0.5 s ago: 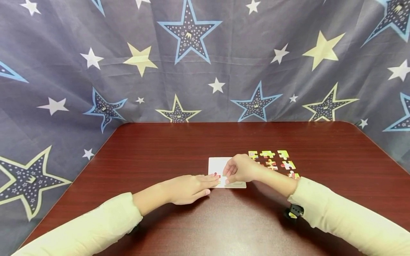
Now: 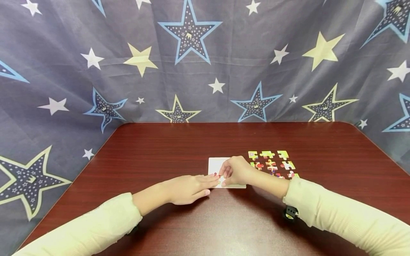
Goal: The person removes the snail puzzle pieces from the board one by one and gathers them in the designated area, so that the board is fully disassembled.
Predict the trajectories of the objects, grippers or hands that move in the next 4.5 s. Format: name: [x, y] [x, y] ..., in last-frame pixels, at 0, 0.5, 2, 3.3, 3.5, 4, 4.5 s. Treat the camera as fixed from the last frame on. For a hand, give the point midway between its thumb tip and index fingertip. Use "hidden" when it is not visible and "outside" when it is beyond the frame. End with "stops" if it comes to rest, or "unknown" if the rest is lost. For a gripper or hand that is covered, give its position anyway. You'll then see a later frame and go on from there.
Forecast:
yellow-green corner puzzle piece: [217, 179] [216, 180] [216, 177] [224, 174] [230, 172] [244, 168] [256, 176]
right hand: [219, 180] [218, 181] [217, 176] [220, 168] [226, 166] [238, 164] [251, 172]

